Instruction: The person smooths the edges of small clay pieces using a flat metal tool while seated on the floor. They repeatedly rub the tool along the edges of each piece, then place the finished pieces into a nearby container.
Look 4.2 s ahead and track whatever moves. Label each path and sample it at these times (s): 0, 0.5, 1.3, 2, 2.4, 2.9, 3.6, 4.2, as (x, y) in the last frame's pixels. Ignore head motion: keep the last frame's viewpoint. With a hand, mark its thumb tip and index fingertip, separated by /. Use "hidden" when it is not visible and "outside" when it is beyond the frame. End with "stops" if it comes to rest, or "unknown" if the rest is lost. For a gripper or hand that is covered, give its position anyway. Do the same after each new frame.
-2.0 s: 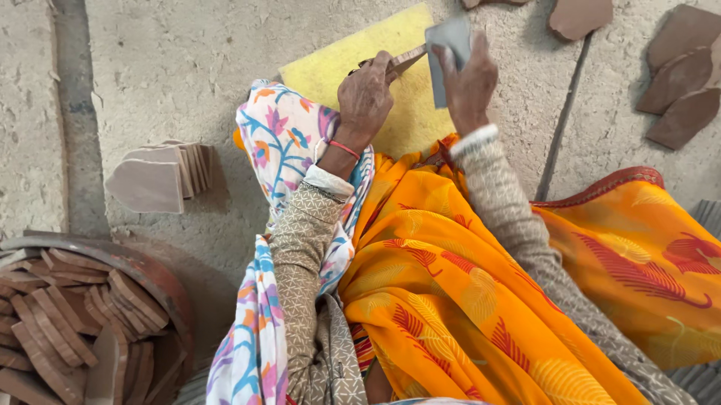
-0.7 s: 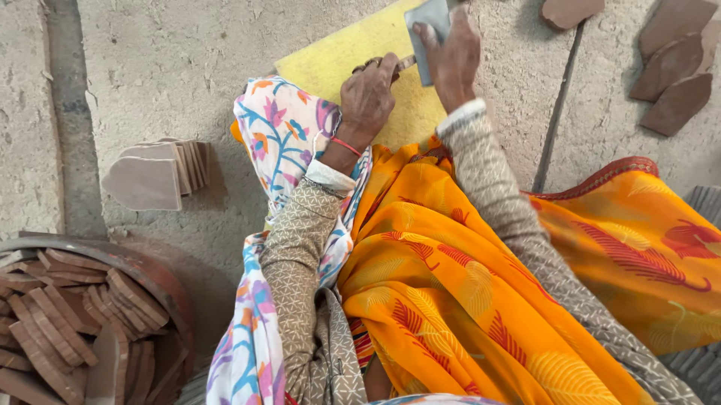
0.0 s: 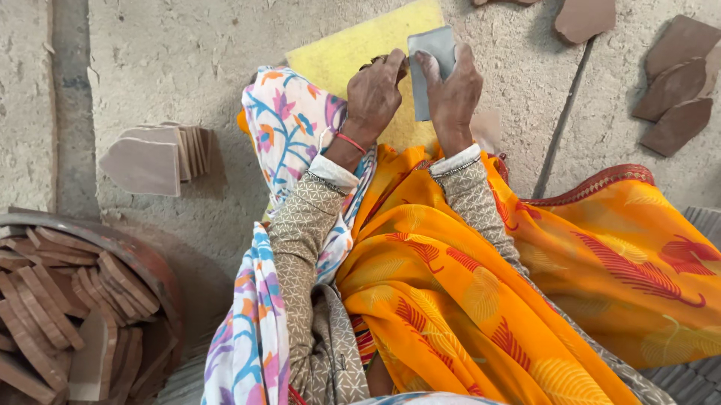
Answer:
flat gray rectangular smoothing tool: (433, 73) (420, 70) (410, 40) (424, 67) (418, 64) (435, 65) (422, 45) (423, 49)
right hand: (422, 53)/(446, 52) (410, 54)/(438, 52) (401, 17)/(433, 10) (416, 49)/(446, 47) (407, 49)/(439, 43) (422, 47)/(454, 42) (411, 28)/(446, 16) (412, 34)/(445, 26)

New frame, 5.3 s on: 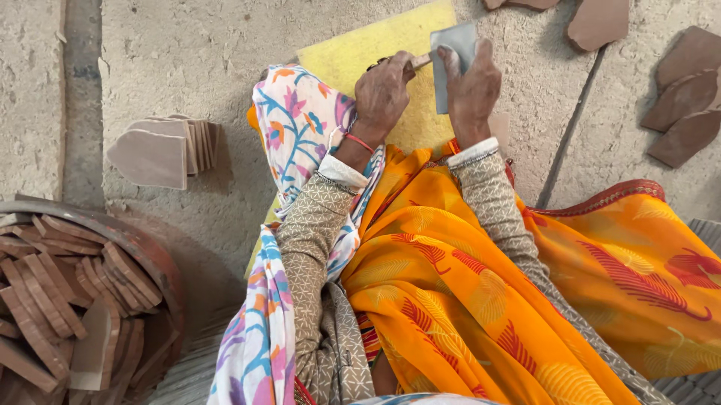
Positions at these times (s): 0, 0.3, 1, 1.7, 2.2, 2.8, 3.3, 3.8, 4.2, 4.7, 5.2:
flat gray rectangular smoothing tool: (454, 68) (467, 52) (456, 70) (491, 70) (463, 47) (450, 46) (450, 44) (474, 63) (474, 75) (453, 71) (475, 74)
flat brown clay piece: (411, 65) (419, 71) (414, 63) (418, 62) (420, 67) (415, 68) (420, 74) (421, 68) (417, 64) (413, 69) (426, 70)
left hand: (409, 72)/(409, 63) (406, 84)/(413, 70) (412, 71)/(408, 62) (414, 71)/(409, 63) (412, 75)/(412, 69) (412, 73)/(411, 68) (409, 80)/(414, 72) (411, 77)/(413, 67) (413, 72)/(409, 64) (412, 72)/(413, 65) (429, 72)/(435, 59)
right hand: (444, 51)/(471, 53) (458, 35)/(484, 40) (449, 53)/(475, 55) (483, 52)/(512, 56) (455, 26)/(481, 22) (439, 27)/(469, 21) (443, 26)/(473, 15) (473, 47)/(489, 48) (471, 59)/(482, 69) (448, 55)/(470, 55) (472, 52)/(473, 69)

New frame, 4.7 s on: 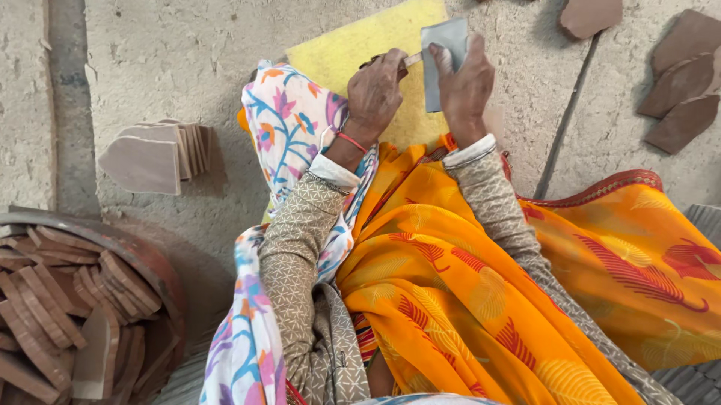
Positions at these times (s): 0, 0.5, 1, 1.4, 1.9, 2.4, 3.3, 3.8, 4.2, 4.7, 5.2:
flat gray rectangular smoothing tool: (445, 64) (469, 66) (447, 68) (455, 66) (461, 55) (453, 55) (450, 58) (451, 50) (454, 57) (452, 69) (448, 69)
flat brown clay piece: (404, 63) (418, 64) (406, 57) (416, 60) (422, 62) (420, 62) (419, 58) (421, 57) (422, 58) (419, 59) (416, 61)
left hand: (403, 67)/(404, 60) (420, 66)/(425, 53) (407, 61)/(403, 54) (425, 61)/(425, 53) (428, 65)/(430, 52) (427, 62)/(429, 52) (427, 61)/(426, 52) (429, 59)/(427, 51) (428, 61)/(428, 52) (429, 62)/(424, 55) (424, 65)/(423, 57)
right hand: (439, 47)/(462, 47) (464, 44)/(466, 61) (449, 42)/(445, 66) (447, 39)/(463, 57) (453, 37)/(468, 53) (449, 31)/(450, 54) (448, 32)/(455, 56) (448, 27)/(457, 51) (449, 33)/(462, 53) (447, 46)/(461, 63) (443, 46)/(460, 59)

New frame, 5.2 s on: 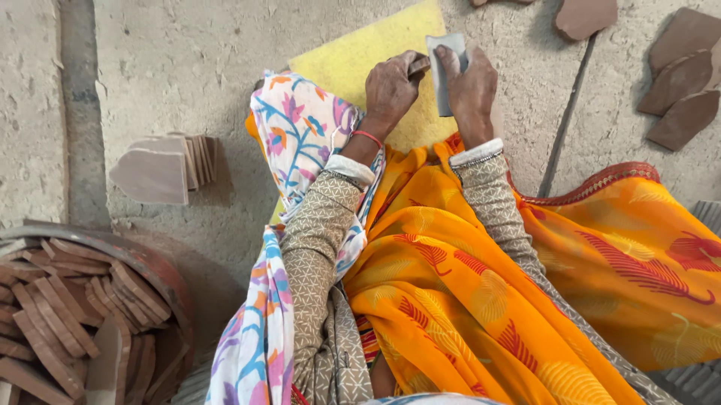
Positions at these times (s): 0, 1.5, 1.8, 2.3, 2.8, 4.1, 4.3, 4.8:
right hand: (441, 52)/(459, 64) (443, 51)/(455, 68) (442, 46)/(453, 65) (437, 40)/(452, 58) (440, 36)/(450, 57) (446, 52)/(455, 74) (444, 49)/(454, 71) (445, 51)/(450, 76)

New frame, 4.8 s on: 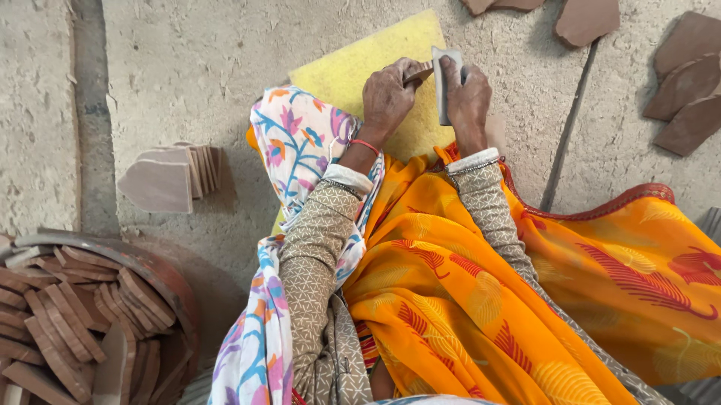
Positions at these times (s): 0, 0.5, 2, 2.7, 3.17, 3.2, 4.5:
flat gray rectangular smoothing tool: (448, 84) (449, 84) (446, 84) (457, 71) (447, 68) (443, 62) (453, 68)
right hand: (447, 59)/(453, 83) (446, 59)/(452, 84) (443, 60)/(454, 78) (444, 50)/(472, 48) (435, 50)/(465, 47) (433, 43)/(461, 41) (445, 53)/(475, 49)

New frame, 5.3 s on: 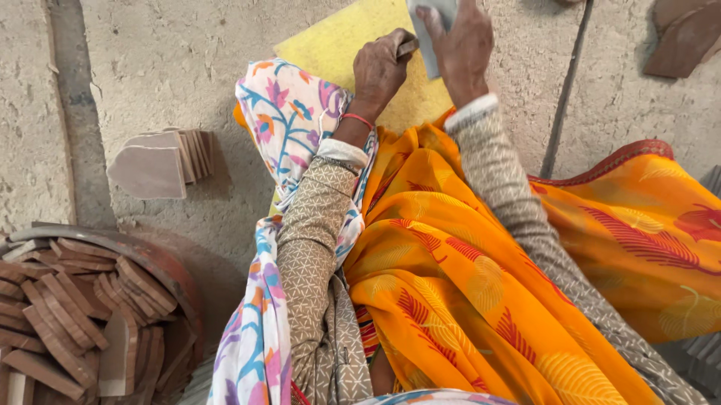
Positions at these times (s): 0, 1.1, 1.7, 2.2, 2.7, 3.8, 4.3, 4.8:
flat gray rectangular smoothing tool: (434, 30) (437, 35) (442, 39) (435, 30) (432, 24) (449, 61) (431, 27) (432, 26)
right hand: (425, 11)/(457, 3) (429, 16)/(457, 8) (430, 22)/(462, 17) (424, 7)/(458, 0) (424, 2)/outside (443, 35)/(458, 57) (425, 2)/outside outside/(450, 4)

